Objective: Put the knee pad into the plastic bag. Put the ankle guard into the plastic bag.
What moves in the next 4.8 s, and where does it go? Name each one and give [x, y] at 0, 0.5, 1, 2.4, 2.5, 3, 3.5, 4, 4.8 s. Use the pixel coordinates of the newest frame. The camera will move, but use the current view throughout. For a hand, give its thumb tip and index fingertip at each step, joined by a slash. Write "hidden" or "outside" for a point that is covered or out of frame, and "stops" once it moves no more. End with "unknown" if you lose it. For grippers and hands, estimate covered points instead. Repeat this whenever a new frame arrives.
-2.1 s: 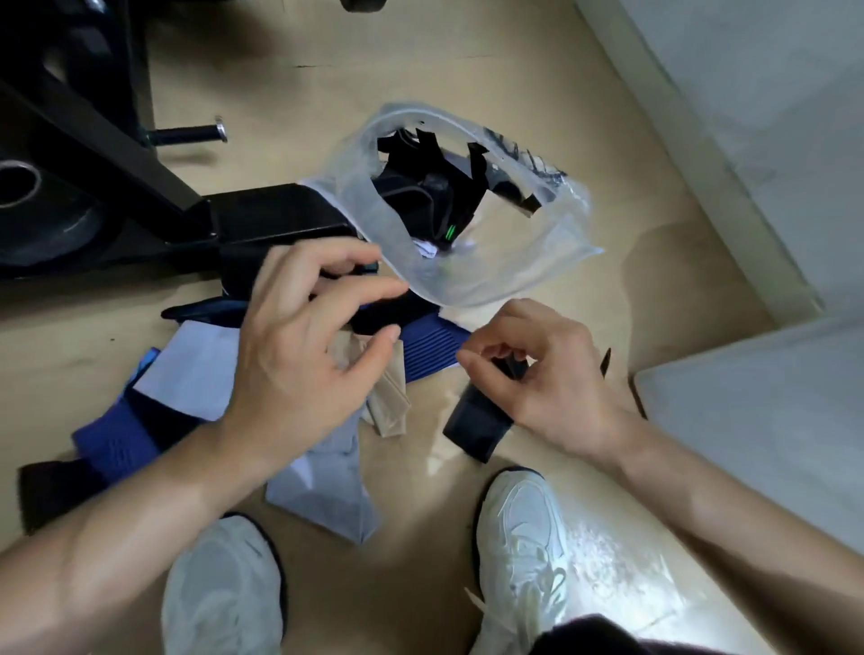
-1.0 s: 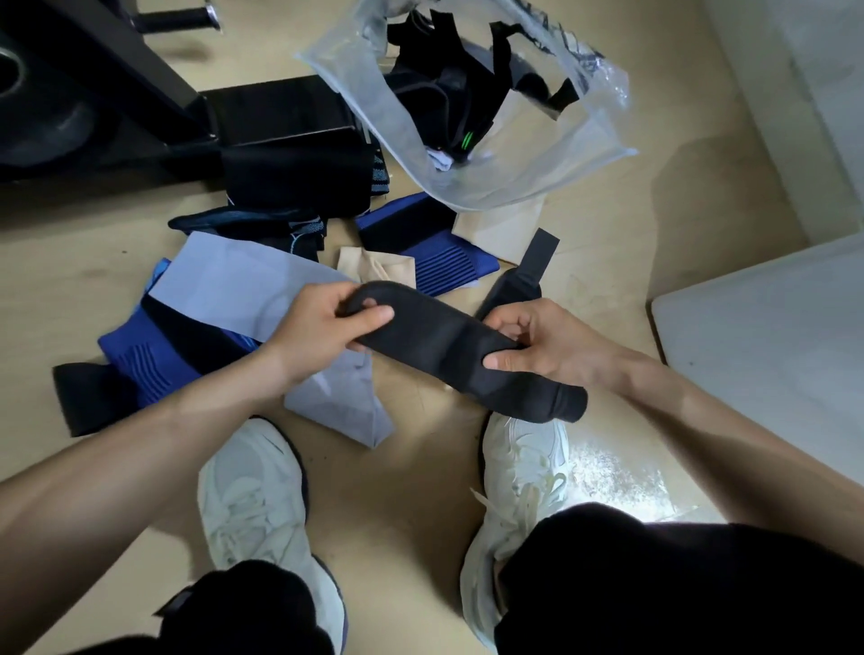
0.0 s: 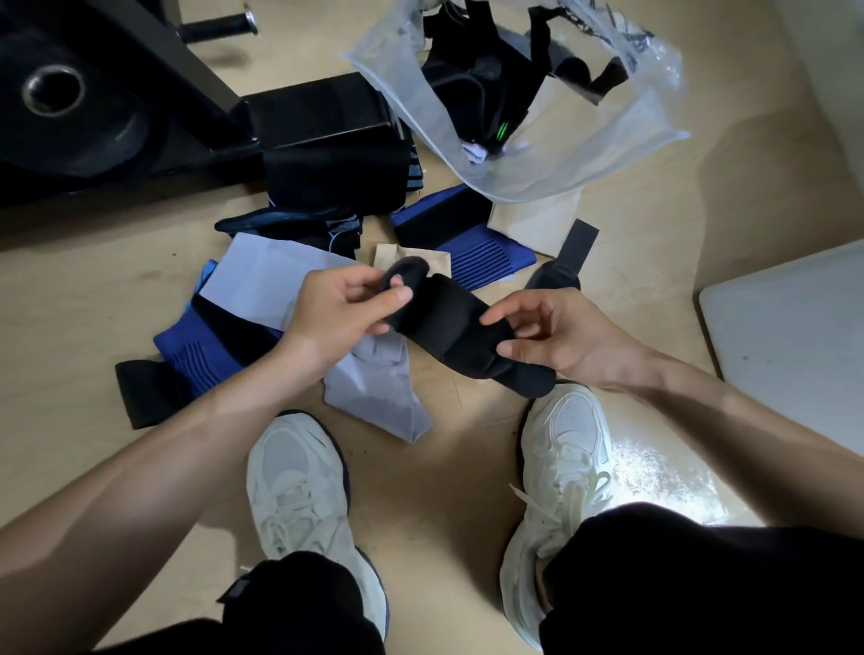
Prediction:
black wrap strap: [459, 328] [429, 306] [438, 343] [433, 338] [437, 337] [476, 356] [471, 366] [484, 331] [473, 84]
left hand: [402, 290]/[402, 284] [333, 241]/[341, 247] [352, 261]/[370, 269] [399, 277]/[400, 258] [407, 285]/[415, 279] [463, 371]/[473, 353] [456, 341]/[462, 319] [471, 321]/[472, 306] [446, 152]/[424, 100]
right hand: [494, 350]/[482, 326] [522, 360]/[514, 350] [508, 316]/[499, 305] [469, 387]/[450, 342] [474, 387]/[457, 337] [499, 347]/[473, 336] [491, 373]/[481, 339] [508, 346]/[480, 292] [489, 123]/[478, 47]

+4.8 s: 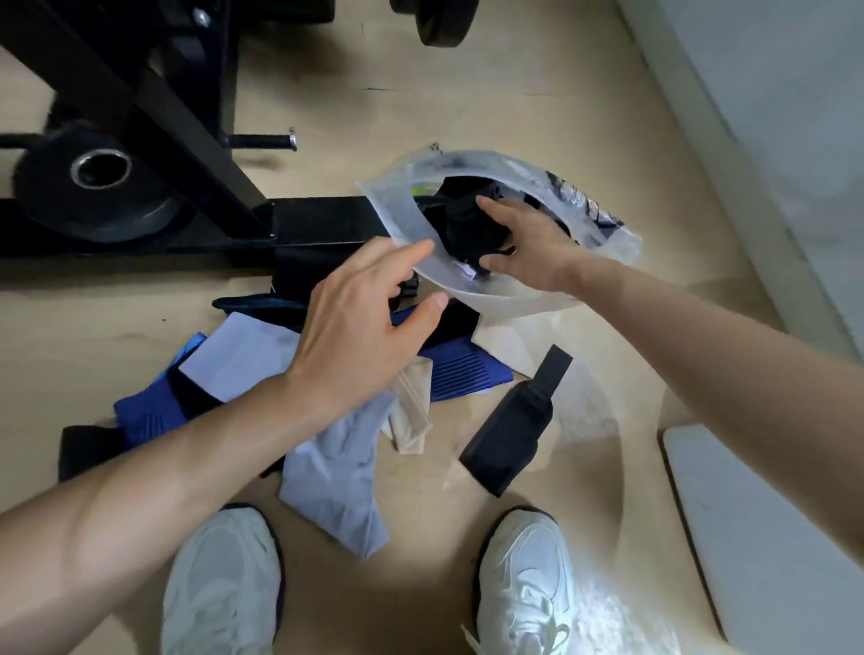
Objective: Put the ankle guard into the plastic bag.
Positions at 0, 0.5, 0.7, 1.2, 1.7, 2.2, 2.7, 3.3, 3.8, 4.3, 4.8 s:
black wrap strap: [473, 230] [461, 232] [443, 223] stops
beige elastic sleeve: [410, 402] [410, 402] [410, 402] [410, 402] [391, 399] [423, 416] [433, 421] [453, 415] [446, 434] [432, 439] [424, 450]
left hand: [441, 291]/[428, 244] [421, 295]/[419, 224] [413, 317]/[423, 240] [381, 419]/[398, 388] [367, 439]/[371, 382] [356, 417]/[356, 369] [383, 393]/[370, 372] [392, 389]/[392, 350] [405, 410]/[403, 398] [438, 430]/[430, 401] [396, 415]/[410, 394]
right hand: [483, 259]/[480, 198] [471, 254]/[473, 211] [466, 262]/[462, 210] [457, 438]/[460, 423] [418, 425]/[429, 425] [473, 450]/[480, 431] [486, 415]/[482, 413] [518, 415]/[530, 391] [481, 425]/[488, 396] [423, 471]/[427, 416] [439, 462]/[446, 426]

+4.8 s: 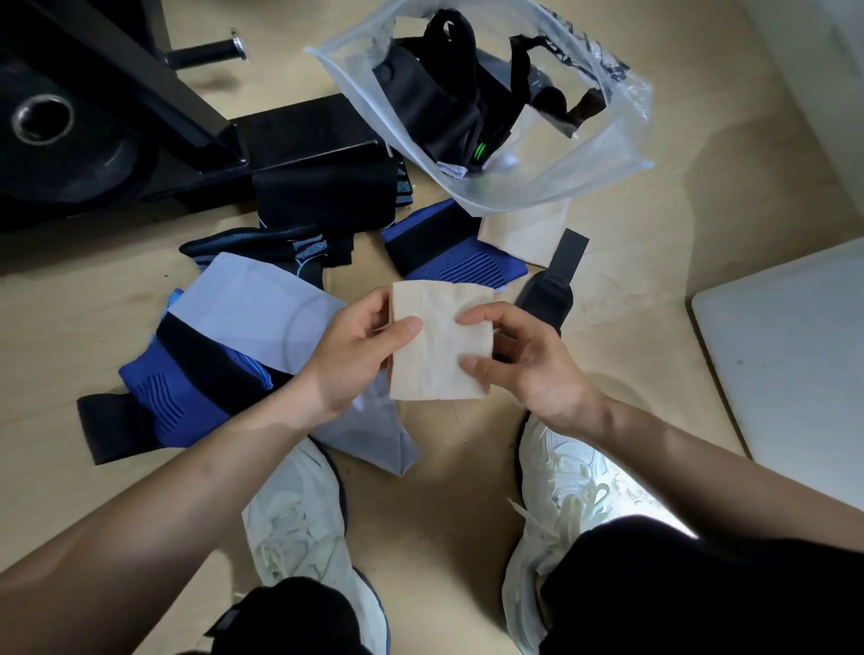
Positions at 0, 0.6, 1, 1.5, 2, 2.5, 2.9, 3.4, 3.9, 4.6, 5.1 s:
beige elastic sleeve: [440, 340] [439, 337] [453, 340] [427, 330] [448, 333] [503, 207] [464, 116] [442, 113] stops
grey ankle sleeve: [375, 432] [375, 432] [375, 432] [375, 432] [375, 432] [375, 432] [375, 432] [375, 432] [375, 432] [375, 432] [384, 400]
left hand: [412, 322]/[422, 300] [405, 318]/[400, 284] [428, 362]/[432, 319] [448, 345]/[431, 303] [435, 345]/[420, 285] [434, 247]/[445, 177] [395, 101]/outside [390, 113]/outside [415, 144]/outside [402, 367]/[403, 322] [397, 388]/[384, 369]
right hand: [462, 359]/[464, 324] [464, 350]/[460, 310] [469, 365]/[468, 292] [443, 384]/[444, 300] [453, 362]/[455, 298] [509, 260]/[503, 162] [491, 147]/[454, 84] [438, 170]/[433, 107] [428, 160]/[419, 105] [494, 347]/[495, 327] [509, 356]/[501, 341]

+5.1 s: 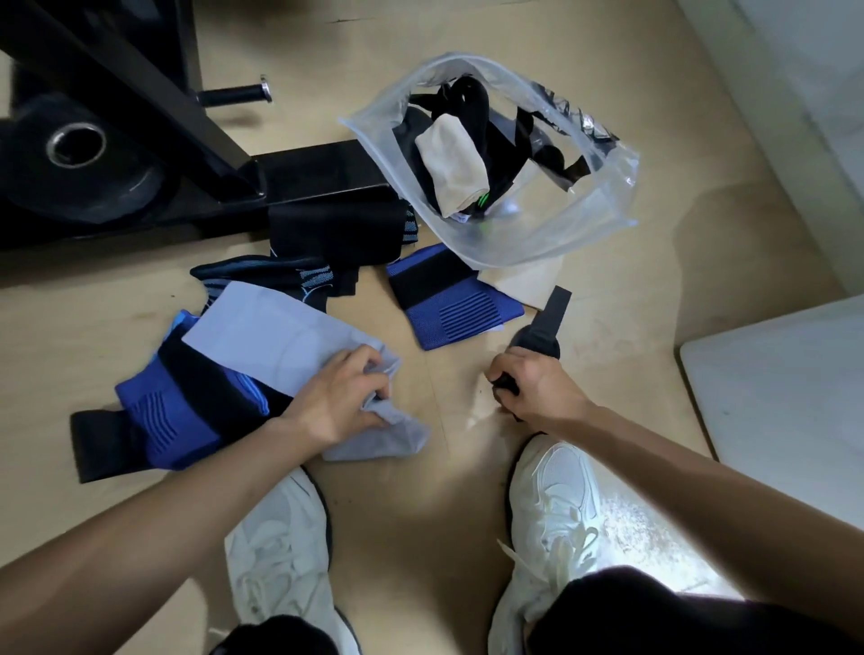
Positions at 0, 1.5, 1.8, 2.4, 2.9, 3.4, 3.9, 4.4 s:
black wrap strap with tab: [533, 346] [401, 353] [404, 338] [383, 329] [373, 328] [337, 327] [352, 338] [383, 323]
long light grey sleeve: [286, 342] [322, 366] stops
grey ankle sleeve: [381, 432] [408, 412] stops
left hand: [391, 419]/[380, 400] [343, 316]/[343, 321] [317, 306]/[318, 305] [273, 294]/[262, 308] [316, 294]/[325, 298] [267, 270]/[281, 270] [252, 286]/[258, 294] [268, 288]/[271, 294]
right hand: [503, 393]/[495, 378] [492, 387]/[494, 376] [511, 365]/[532, 362] [526, 381]/[538, 382] [449, 350]/[447, 315] [429, 359]/[440, 361] [474, 371]/[477, 369] [508, 357]/[513, 357]

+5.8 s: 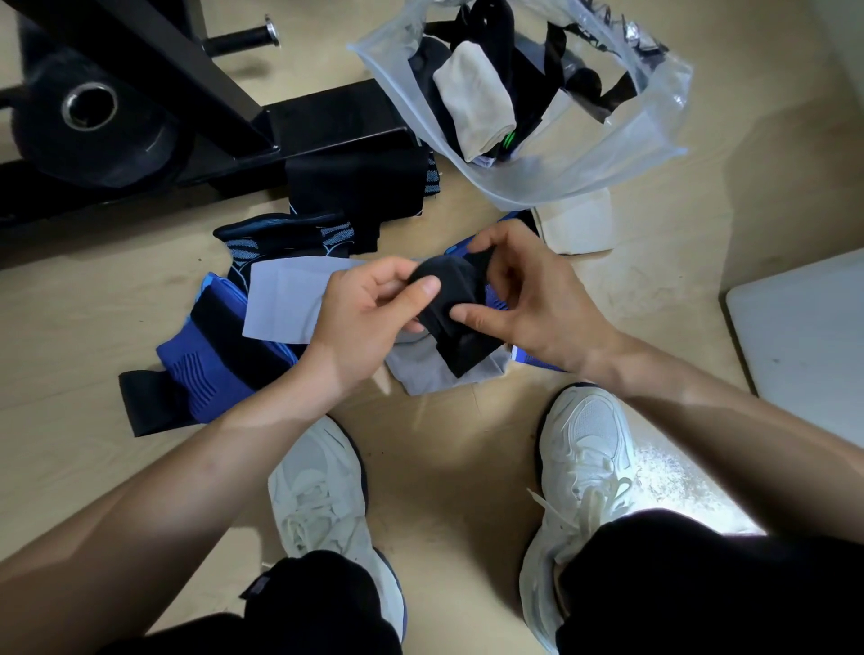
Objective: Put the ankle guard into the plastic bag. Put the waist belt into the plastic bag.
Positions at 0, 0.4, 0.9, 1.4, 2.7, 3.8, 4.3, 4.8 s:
black wrap strap with tab: [456, 308] [431, 300] [475, 290] [488, 290] [451, 296] [461, 88] [442, 81] [443, 91]
left hand: [428, 285]/[439, 287] [373, 251]/[386, 249] [411, 292]/[403, 277] [431, 307]/[432, 298] [432, 303]/[447, 302] [437, 142]/[421, 86] [408, 144]/[389, 51] [422, 247]/[426, 192]
right hand: [454, 313]/[474, 263] [465, 333]/[470, 321] [498, 278]/[480, 262] [508, 268]/[485, 272] [471, 320]/[483, 253] [476, 125]/[461, 61] [439, 112]/[427, 56] [537, 185]/[522, 189]

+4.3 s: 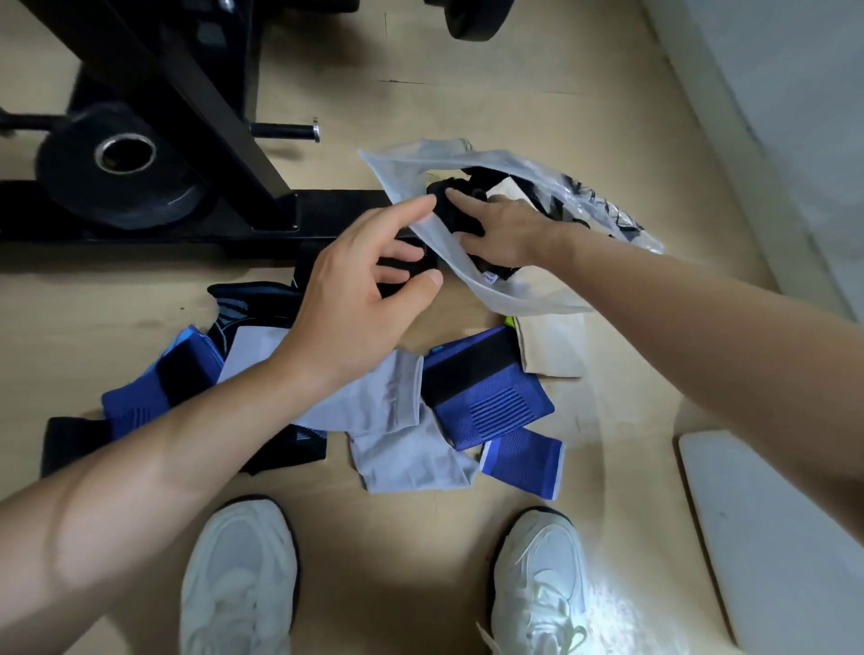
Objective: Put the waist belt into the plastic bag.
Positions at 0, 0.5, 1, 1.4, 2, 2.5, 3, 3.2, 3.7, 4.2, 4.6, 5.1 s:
blue knee pad with black strap: [483, 388] [483, 388] [484, 384] [489, 385] [451, 417] [421, 431] [417, 452] [425, 452] [460, 461] [450, 439] [450, 451] [470, 457]
left hand: [432, 271]/[431, 196] [423, 360]/[438, 312] [417, 470]/[428, 415] [430, 424]/[420, 359] [442, 387]/[442, 390] [349, 339]/[345, 352] [352, 436]/[343, 409] [383, 434]/[378, 403] [447, 473]/[461, 430] [419, 445]/[411, 417] [423, 451]/[411, 405] [445, 484]/[469, 453]
right hand: [452, 233]/[450, 187] [539, 330]/[525, 330] [487, 463]/[486, 415] [533, 394]/[527, 390] [462, 425]/[472, 381] [504, 407]/[513, 405] [493, 478]/[524, 413] [497, 461]/[519, 422] [459, 459]/[490, 396] [490, 445]/[516, 377] [458, 481]/[477, 405] [473, 471]/[491, 406]

